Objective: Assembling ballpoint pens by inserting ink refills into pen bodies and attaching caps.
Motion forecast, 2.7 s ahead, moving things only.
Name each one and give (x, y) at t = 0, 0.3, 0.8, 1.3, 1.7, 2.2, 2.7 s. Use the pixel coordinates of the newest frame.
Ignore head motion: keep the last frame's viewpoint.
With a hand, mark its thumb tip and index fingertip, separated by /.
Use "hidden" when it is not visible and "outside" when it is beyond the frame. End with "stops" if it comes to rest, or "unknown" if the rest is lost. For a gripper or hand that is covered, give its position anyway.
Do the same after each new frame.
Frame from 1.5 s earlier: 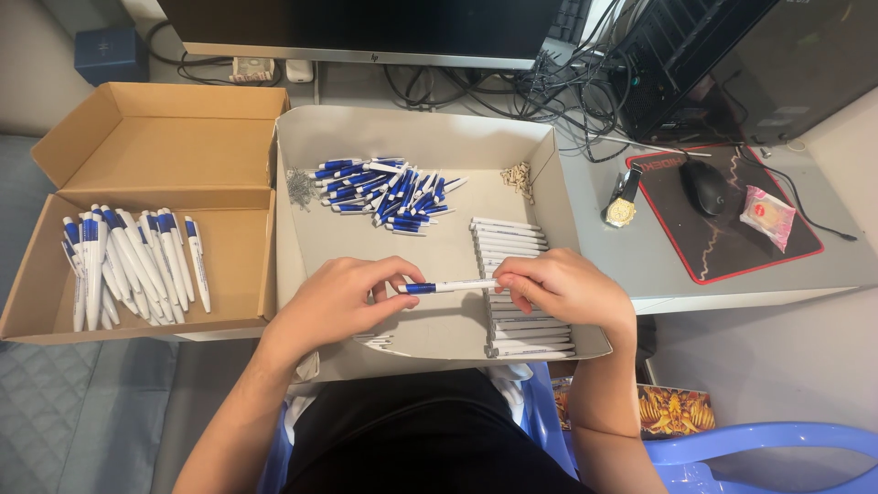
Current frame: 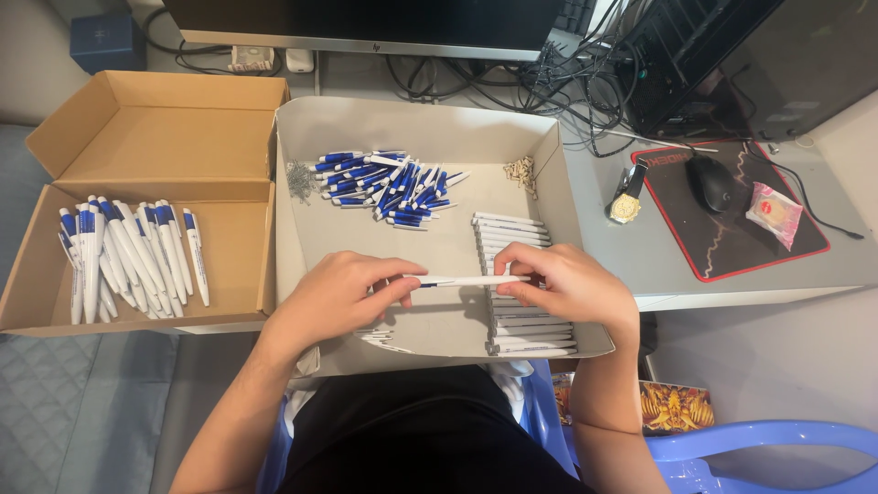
left hand: (410, 281)/(426, 281) (412, 293)/(428, 264) (410, 293)/(419, 280) (409, 288)/(421, 285) (410, 282)/(418, 294) (408, 280)/(409, 302) (416, 303)/(423, 279)
right hand: (504, 286)/(504, 277) (506, 275)/(503, 280) (506, 272)/(507, 290) (505, 277)/(502, 284) (505, 284)/(504, 283) (503, 286)/(505, 282) (509, 274)/(513, 294)

